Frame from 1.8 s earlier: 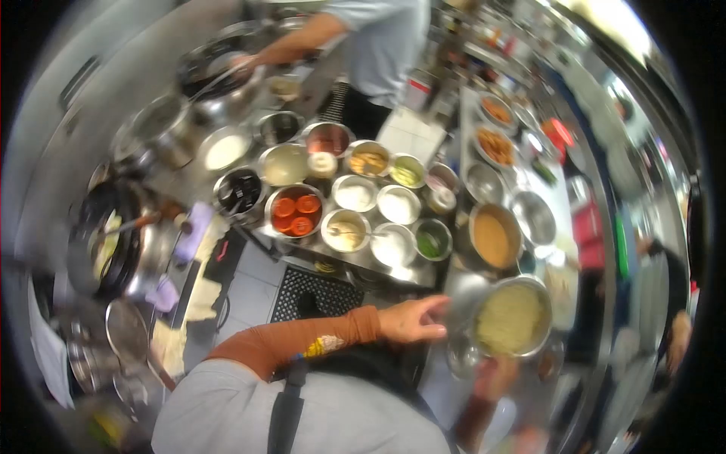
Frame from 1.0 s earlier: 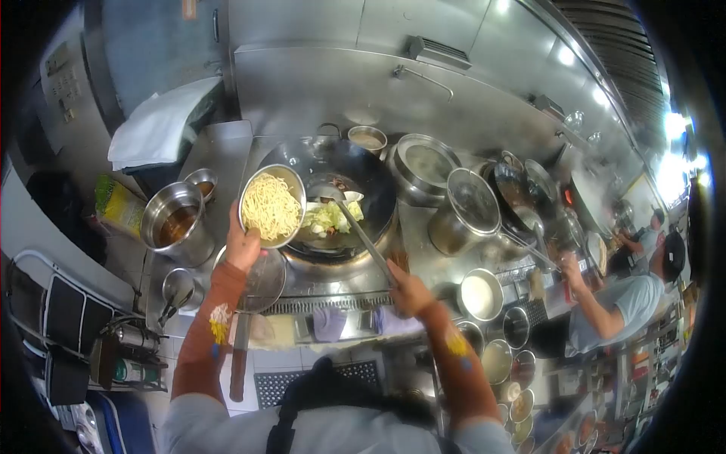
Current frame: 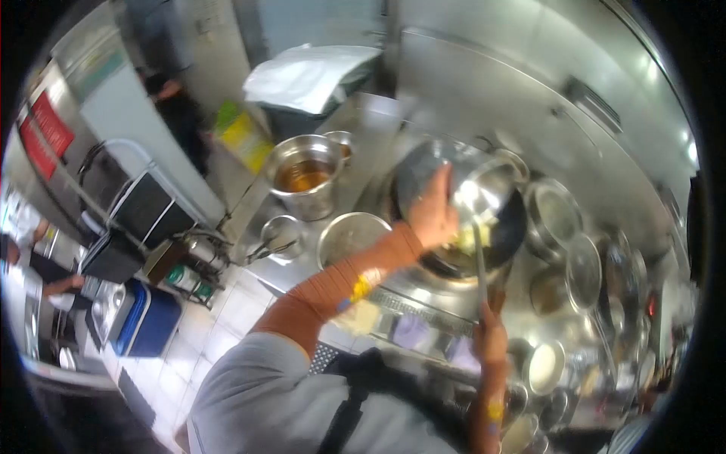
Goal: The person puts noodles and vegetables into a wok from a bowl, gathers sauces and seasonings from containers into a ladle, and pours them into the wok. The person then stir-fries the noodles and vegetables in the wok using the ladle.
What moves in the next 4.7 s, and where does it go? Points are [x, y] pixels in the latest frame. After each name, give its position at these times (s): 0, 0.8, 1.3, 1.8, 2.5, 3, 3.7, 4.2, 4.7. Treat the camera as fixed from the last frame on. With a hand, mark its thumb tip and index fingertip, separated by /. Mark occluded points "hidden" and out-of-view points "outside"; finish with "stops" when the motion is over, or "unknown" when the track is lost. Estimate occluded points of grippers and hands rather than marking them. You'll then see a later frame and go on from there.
steel mixing bowl: [481, 191] outside outside outside hidden hidden hidden hidden hidden
yellow noodles: [471, 235] [471, 235] [471, 235] [471, 235] [452, 223] [460, 215] stops
long-handled steel ladle: [481, 263] [479, 299] [479, 299] [479, 299] [478, 257] [506, 259] [493, 271] [501, 278] [507, 273]
left hand: [450, 209]/[443, 164] outside outside outside [429, 343]/[432, 337] [461, 272]/[455, 268] [470, 275]/[458, 276] [470, 275]/[458, 274] [466, 284]/[455, 284]
right hand: [479, 325]/[485, 299] outside unknown

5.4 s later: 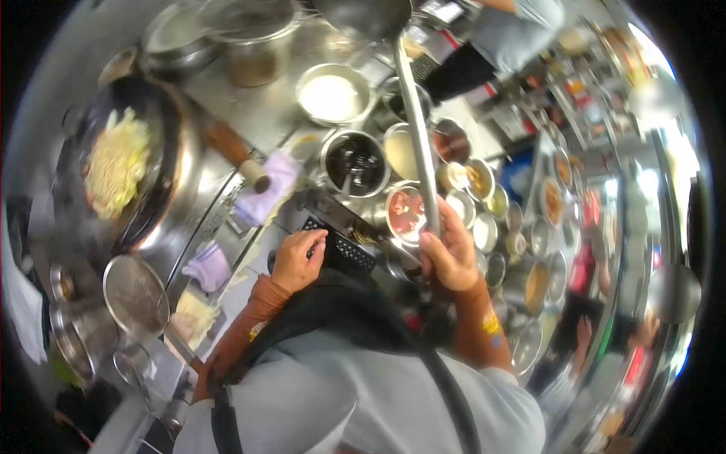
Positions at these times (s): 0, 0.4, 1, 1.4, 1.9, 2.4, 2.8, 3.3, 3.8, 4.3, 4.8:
long-handled steel ladle: [414, 113] [504, 192] [518, 202] [526, 198] [204, 213] [86, 247] [79, 206] [95, 154] [434, 124] [490, 148] [473, 145]
squeeze bottle of amber sauce: [453, 177] [453, 177] [463, 182] [500, 188] [89, 222] [48, 291] [49, 321] [51, 307] [336, 175] [465, 174] [449, 184]
left hand: [322, 246]/[324, 233] [445, 201]/[441, 178] [467, 194]/[461, 167] [515, 217]/[497, 136] [117, 249]/[79, 236] [61, 313]/[44, 302] [65, 346]/[42, 335] [65, 311]/[42, 312] [378, 196]/[368, 165] [475, 189]/[472, 156] [380, 183]/[377, 173]
right hand: [422, 236]/[424, 197] [495, 264]/[500, 244] [523, 242]/[513, 227] [546, 259]/[532, 241] [295, 229]/[281, 220] [130, 254]/[129, 248] [115, 214]/[116, 211] [147, 192]/[136, 171] [471, 219]/[423, 179] [503, 204]/[494, 182] [488, 190]/[477, 172]

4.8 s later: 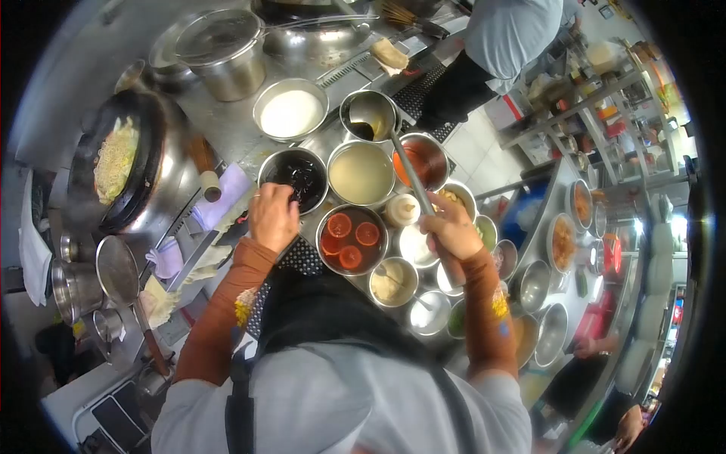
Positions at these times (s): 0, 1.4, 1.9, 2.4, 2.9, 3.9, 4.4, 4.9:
long-handled steel ladle: [406, 162] [391, 193] [383, 218] [367, 236] [344, 265] [291, 301] stops
sauce-coated metal spoon: hidden [284, 184] [286, 153] [284, 154] [279, 189] hidden hidden hidden
small steel seasoning spoon: [388, 276] [388, 276] [388, 276] hidden hidden [401, 281] stops
left hand: [295, 204]/[291, 192] [260, 200]/[262, 210] [263, 185]/[261, 188] [257, 195]/[256, 196] [275, 211]/[275, 196] [278, 326]/[291, 308] [273, 333]/[284, 311] [272, 334]/[283, 314]
right hand: [424, 221]/[422, 197] [433, 271]/[417, 241] [423, 295]/[407, 261] [405, 311]/[391, 280] [366, 332]/[357, 313] [418, 299]/[417, 306] [421, 290]/[419, 299] [429, 296]/[423, 299]

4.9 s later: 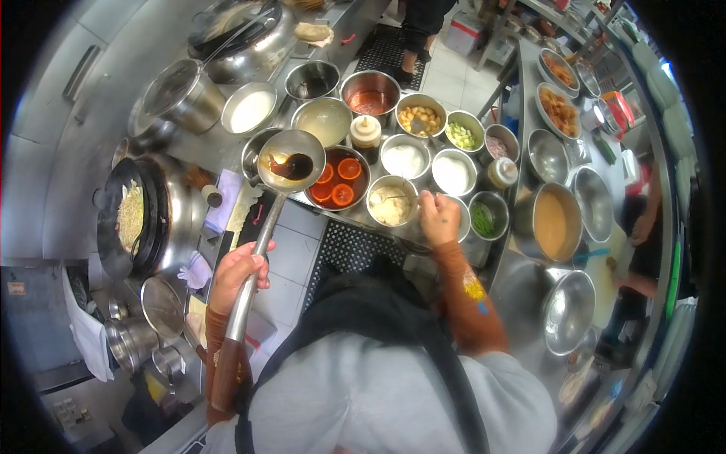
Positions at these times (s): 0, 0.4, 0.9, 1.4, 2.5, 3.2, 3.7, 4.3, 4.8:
long-handled steel ladle: [269, 226] [277, 241] [294, 258] [323, 279] [362, 290] [360, 287] [355, 280] [180, 241] [113, 229]
small steel seasoning spoon: [403, 200] [354, 173] [448, 211] [446, 221] [466, 188] [466, 184] [459, 222] hidden hidden
left hand: [257, 257]/[272, 245] [266, 272]/[281, 260] [270, 310]/[286, 290] [297, 333]/[309, 310] [338, 336]/[346, 313] [339, 336]/[347, 314] [334, 325]/[343, 304] [181, 250]/[192, 237] [130, 244]/[134, 238]
right hand: [425, 193]/[425, 202] [418, 174]/[414, 184] [476, 211]/[480, 225] [468, 222]/[472, 232] [497, 203]/[494, 206] [500, 198]/[490, 203] [478, 241]/[481, 244] [266, 323]/[247, 288] [139, 243]/[135, 235]

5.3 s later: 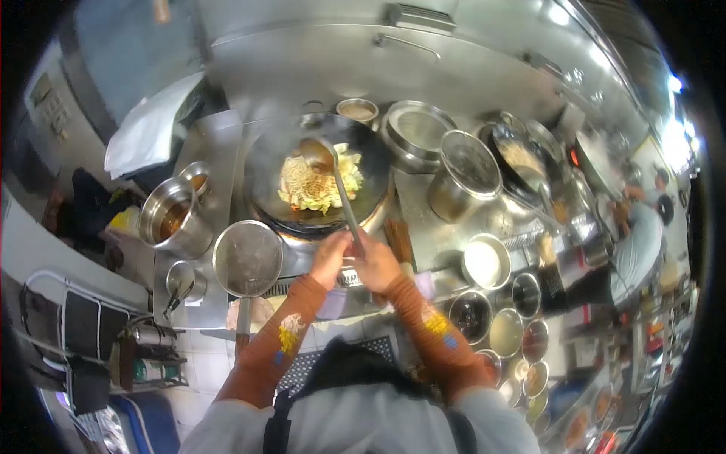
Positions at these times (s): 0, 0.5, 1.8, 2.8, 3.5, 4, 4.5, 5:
long-handled steel ladle: [344, 199] [326, 201] [274, 225] [272, 233] [340, 222] [356, 236] [366, 239] [363, 223]
squeeze bottle of dark sauce: [528, 443] [528, 443] [429, 221] [380, 187] [562, 402] [541, 438] [548, 434] hidden
left hand: [349, 236]/[354, 234] [318, 211]/[323, 213] [276, 247]/[279, 245] [272, 258]/[274, 252] [295, 243]/[312, 239] [331, 246]/[348, 245] [361, 258]/[361, 252] [376, 252]/[377, 240]
right hand: [351, 259]/[353, 225] [522, 422]/[535, 434] [420, 244]/[449, 201] [388, 208]/[398, 172] [538, 392]/[564, 393] [533, 430]/[543, 438] [513, 361]/[516, 351] [385, 287]/[375, 270]

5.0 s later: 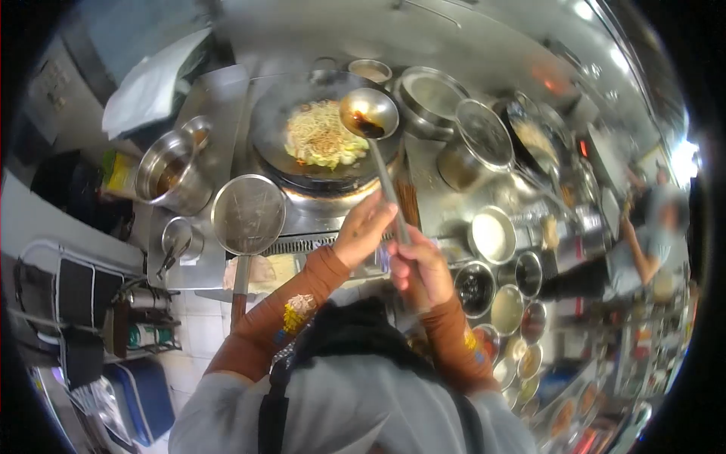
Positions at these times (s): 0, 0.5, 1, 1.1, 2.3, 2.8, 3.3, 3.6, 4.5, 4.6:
long-handled steel ladle: [383, 176] [386, 166] [413, 89] [408, 78] [437, 101] [451, 117] [438, 204] [451, 239] [365, 151] [351, 137]
left hand: [393, 208]/[393, 197] [356, 233]/[358, 226] [353, 241]/[355, 234] [347, 243]/[348, 236] [314, 259]/[316, 252] [313, 268]/[317, 261] [375, 301]/[380, 295] [402, 326]/[404, 319] [330, 220]/[330, 207] [332, 196]/[333, 180]
right hand: [403, 246]/[391, 228] [421, 236]/[405, 215] [437, 134]/[430, 124] [427, 113]/[422, 104] [443, 109]/[443, 108] [447, 176]/[455, 157] [422, 267]/[437, 245] [428, 308]/[444, 280] [405, 213]/[394, 180] [385, 203]/[379, 171]

